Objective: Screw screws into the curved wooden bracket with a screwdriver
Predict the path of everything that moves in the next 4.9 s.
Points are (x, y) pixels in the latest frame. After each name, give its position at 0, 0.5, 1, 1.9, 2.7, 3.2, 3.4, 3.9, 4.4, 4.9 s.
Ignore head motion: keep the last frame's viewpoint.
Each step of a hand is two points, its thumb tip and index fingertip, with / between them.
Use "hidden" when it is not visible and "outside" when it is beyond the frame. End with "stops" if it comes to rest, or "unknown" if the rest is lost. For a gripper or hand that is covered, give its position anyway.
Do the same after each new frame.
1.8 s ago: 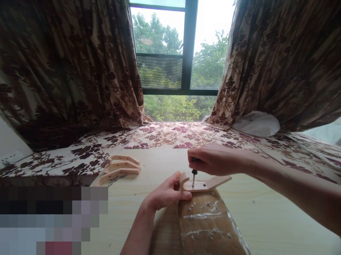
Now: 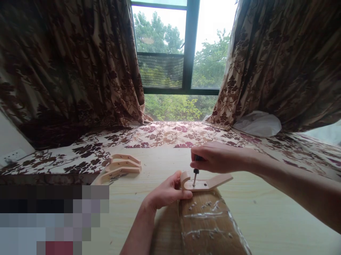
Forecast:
right hand: (195, 165)/(199, 165) (193, 164)/(197, 165) (192, 164)/(195, 166) (191, 162)/(193, 164) (191, 158)/(195, 160) (190, 158)/(194, 160) (194, 161)/(194, 162) (193, 161)/(193, 161) (192, 161)/(194, 161) (193, 159)/(195, 159)

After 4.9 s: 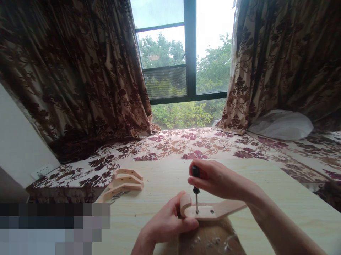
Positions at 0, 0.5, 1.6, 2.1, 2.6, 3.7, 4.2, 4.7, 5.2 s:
small black-handled screwdriver: (196, 188) (196, 189) (196, 191) (197, 189) (196, 190) (197, 191) (197, 194) stops
right hand: (192, 179)/(195, 179) (192, 181)/(197, 182) (189, 181)/(196, 184) (191, 180)/(196, 183) (189, 179)/(196, 183) (193, 184)/(197, 186) (192, 185)/(197, 188) (194, 189)/(197, 193) (193, 185)/(193, 188)

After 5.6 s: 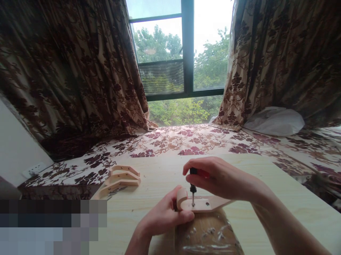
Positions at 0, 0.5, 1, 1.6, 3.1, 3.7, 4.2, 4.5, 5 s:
small black-handled screwdriver: (193, 187) (194, 186) (194, 186) (193, 187) (193, 185) (194, 186) (193, 187) (194, 197) (194, 200)
left hand: (193, 218)/(188, 202) (196, 218)/(187, 203) (196, 218)/(188, 203) (192, 218)/(187, 203) (192, 216)/(186, 203) (191, 215)/(186, 203) (193, 211)/(189, 205) (194, 217)/(188, 212) (194, 216)/(187, 212)
right hand: (189, 179)/(188, 180) (190, 178)/(188, 178) (190, 178)/(191, 179) (190, 177)/(189, 178) (188, 173)/(191, 177) (192, 178)/(196, 181) (190, 181)/(196, 182) (194, 194)/(199, 197) (195, 195)/(198, 200)

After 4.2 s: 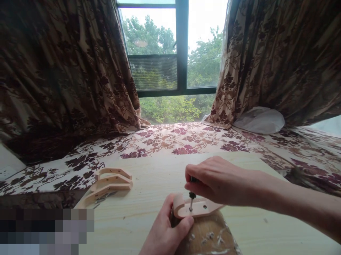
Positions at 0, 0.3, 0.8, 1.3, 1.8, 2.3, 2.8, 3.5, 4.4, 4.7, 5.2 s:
small black-handled screwdriver: (192, 193) (194, 206) (194, 210) (193, 218) (189, 203) (191, 203) (191, 203) (194, 200) (194, 207) (195, 206) (192, 203)
curved wooden bracket: (201, 208) (199, 215) (199, 216) (196, 219) (199, 216) stops
small metal screw: (191, 209) (192, 215) (193, 220) (193, 223) (191, 223) (192, 222) (190, 223) (190, 223) stops
left hand: (192, 217)/(186, 210) (192, 224)/(185, 218) (192, 223)/(184, 219) (192, 223)/(184, 219) (192, 225)/(184, 220) (191, 227)/(184, 222) (190, 226)/(183, 222) (192, 226)/(184, 222) (190, 227)/(185, 222) (191, 228)/(185, 222) (191, 231)/(184, 226)
right hand: (189, 187)/(195, 188) (195, 202)/(200, 205) (196, 205)/(199, 209) (185, 206)/(194, 208) (183, 202)/(190, 200) (183, 194)/(188, 192) (184, 192)/(191, 193) (188, 189)/(199, 193) (196, 200)/(199, 202) (196, 200)/(196, 196) (188, 193)/(193, 194)

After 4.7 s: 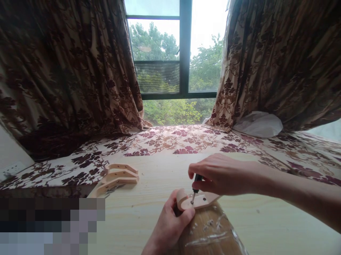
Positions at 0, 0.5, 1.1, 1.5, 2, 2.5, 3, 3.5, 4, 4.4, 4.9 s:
small black-handled screwdriver: (196, 188) (194, 187) (195, 186) (194, 191) (194, 196) (193, 191) (193, 189) (192, 188) (190, 190) (189, 191) (191, 187)
small metal screw: (192, 203) (191, 204) (192, 204) (191, 204) (191, 204) (192, 204) (191, 204) (189, 198) stops
right hand: (196, 184)/(197, 182) (191, 179)/(195, 181) (191, 176)/(197, 180) (195, 186)/(199, 191) (195, 192)/(201, 197) (189, 185)/(198, 187) (191, 181)/(198, 183) (194, 183)/(200, 185) (195, 187)/(199, 189) (195, 186)/(197, 191) (195, 183)/(198, 185)

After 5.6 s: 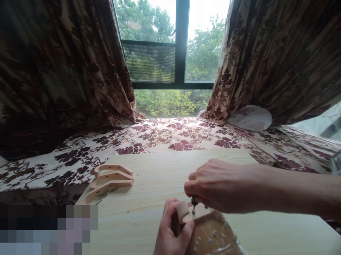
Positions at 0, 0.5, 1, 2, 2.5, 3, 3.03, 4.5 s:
small black-handled screwdriver: (194, 201) (195, 201) (195, 198) (199, 214) (200, 212) stops
curved wooden bracket: (199, 211) (199, 212) (199, 210) (204, 222) (205, 221) stops
small metal screw: (193, 212) (194, 214) (193, 213) (198, 222) (199, 223) (199, 222) stops
left hand: (190, 219)/(187, 209) (190, 219)/(187, 212) (190, 219)/(188, 210) (196, 225)/(196, 220) stops
right hand: (199, 197)/(200, 200) (199, 198)/(200, 196) (194, 190)/(203, 195) (205, 208)/(209, 214) (203, 208)/(207, 211) (201, 201)/(207, 203) (202, 203)/(209, 205) (204, 205)/(211, 209)

